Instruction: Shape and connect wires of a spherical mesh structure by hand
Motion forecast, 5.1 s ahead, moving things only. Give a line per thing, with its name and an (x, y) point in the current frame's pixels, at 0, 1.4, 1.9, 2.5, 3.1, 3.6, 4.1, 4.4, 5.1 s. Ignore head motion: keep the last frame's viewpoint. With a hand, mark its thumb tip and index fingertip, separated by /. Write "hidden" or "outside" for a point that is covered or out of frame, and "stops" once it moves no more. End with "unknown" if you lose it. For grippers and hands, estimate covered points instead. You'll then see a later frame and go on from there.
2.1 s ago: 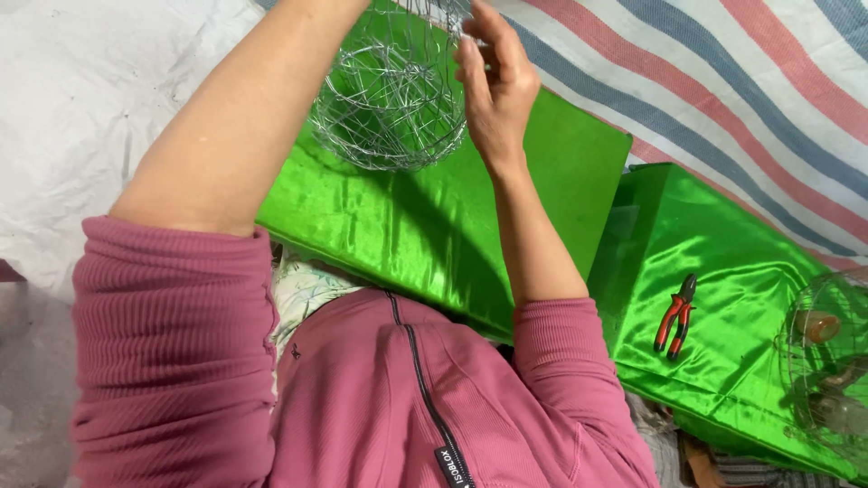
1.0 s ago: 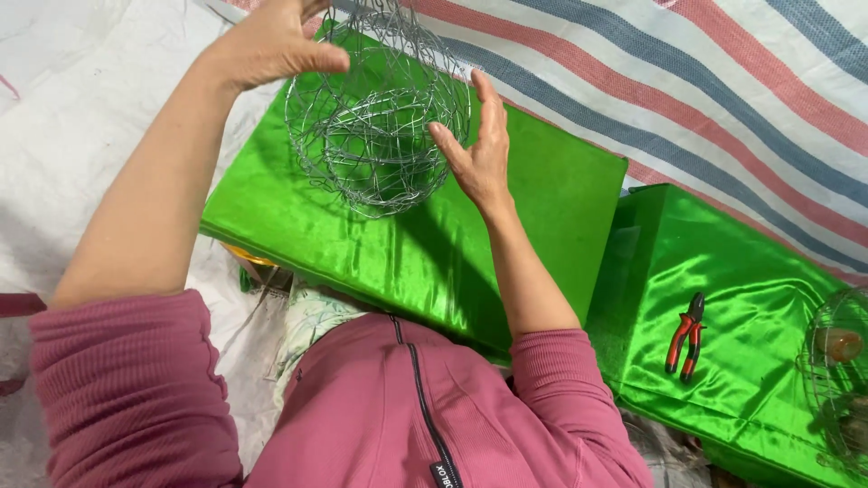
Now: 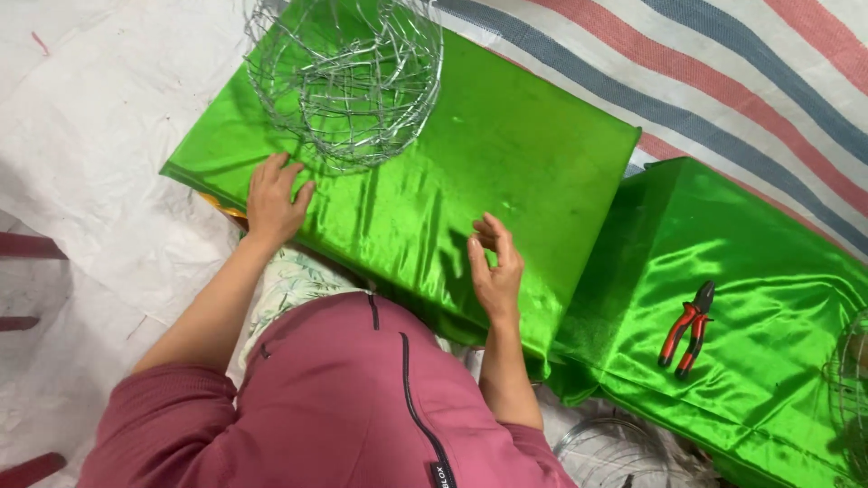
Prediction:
silver wire mesh sphere: (346, 70) (346, 70) (351, 66) (377, 87) (376, 89) (360, 82) stops
left hand: (315, 184)/(300, 165) (215, 68)/(203, 41) (273, 53)/(251, 2) (303, 45)/(301, 38) (299, 20)/(295, 43) outside (347, 53)/(338, 7) (345, 49)/(341, 40) (341, 46)/(334, 24)
right hand: (473, 242)/(486, 214) (435, 194)/(442, 172) (335, 69)/(345, 29) (373, 76)/(379, 35) (361, 104)/(373, 60) (387, 61)/(387, 50) (351, 18)/(348, 18) (367, 16)/(350, 10) outside

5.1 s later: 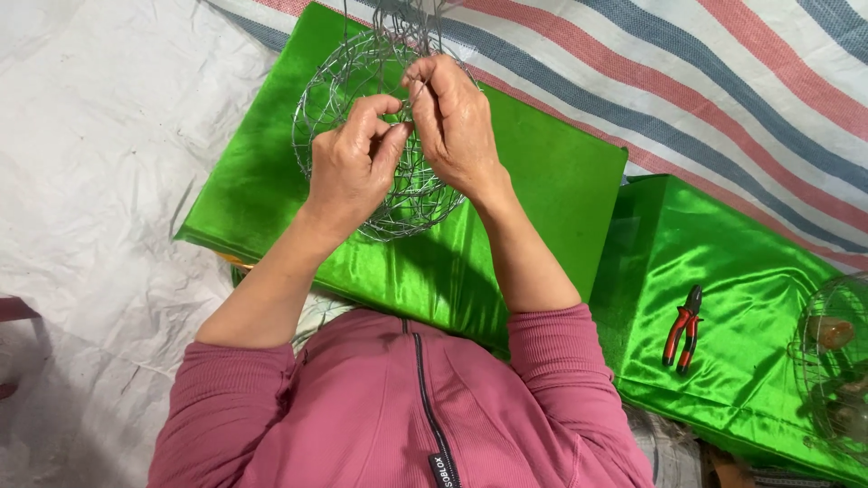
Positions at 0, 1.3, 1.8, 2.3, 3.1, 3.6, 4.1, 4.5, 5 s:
left hand: (402, 126)/(398, 109) (382, 70)/(373, 56) (408, 96)/(412, 73) (402, 90)/(401, 89) (400, 84)/(404, 64) (409, 127)/(411, 111) (419, 129)/(415, 122) (409, 128)/(419, 117) (422, 122)/(416, 128)
right hand: (417, 83)/(409, 84) (432, 85)/(421, 74) (424, 82)/(416, 68) (432, 86)/(404, 34) (434, 90)/(433, 86) (432, 96)/(426, 82) (433, 80)/(425, 78) (429, 124)/(429, 117) (441, 109)/(441, 109)

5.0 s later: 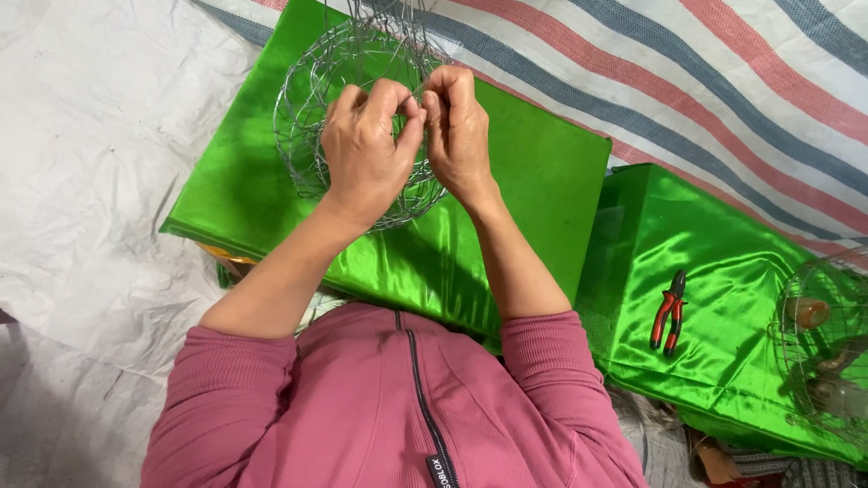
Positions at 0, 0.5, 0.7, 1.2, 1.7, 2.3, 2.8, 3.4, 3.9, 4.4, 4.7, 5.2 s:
silver wire mesh sphere: (369, 123) (375, 121) (377, 121) (376, 117) (381, 117) stops
left hand: (413, 107)/(407, 112) (408, 106)/(409, 93) (398, 115)/(399, 77) (391, 88)/(396, 78) (409, 104)/(408, 109) (407, 89)/(413, 83) (395, 97)/(388, 95) (391, 97)/(389, 81) (376, 88)/(381, 66) (399, 76)/(388, 58) (394, 70)/(391, 46) (396, 69)/(396, 51)
right hand: (431, 94)/(430, 94) (434, 79)/(428, 65) (414, 65)/(409, 46) (403, 70)/(399, 33) (421, 65)/(407, 32) (414, 64)/(424, 64) (413, 117)/(414, 112) (408, 128)/(406, 114) (408, 132)/(405, 94) (411, 124)/(405, 121) (408, 126)/(406, 114) (404, 120)/(414, 114)

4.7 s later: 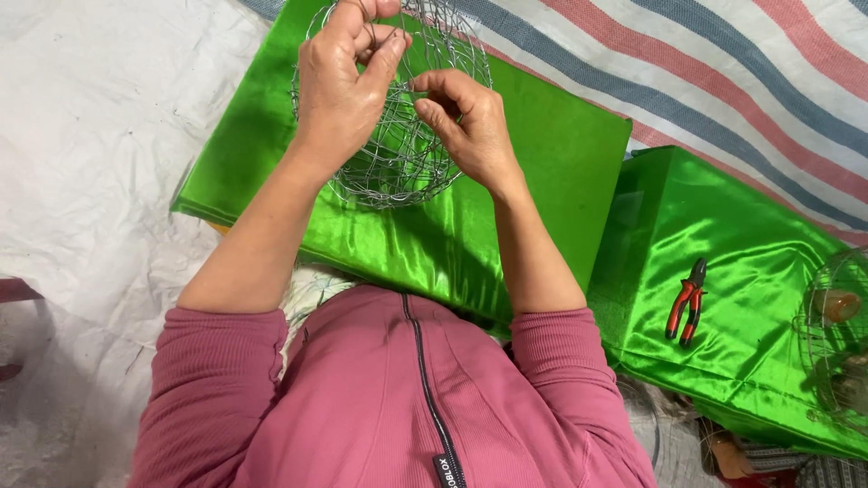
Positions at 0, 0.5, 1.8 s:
left hand: (400, 41)/(397, 14) (402, 39)/(402, 20) (376, 73)/(385, 38)
right hand: (416, 102)/(413, 90) (411, 95)/(421, 89) (419, 75)/(425, 25)

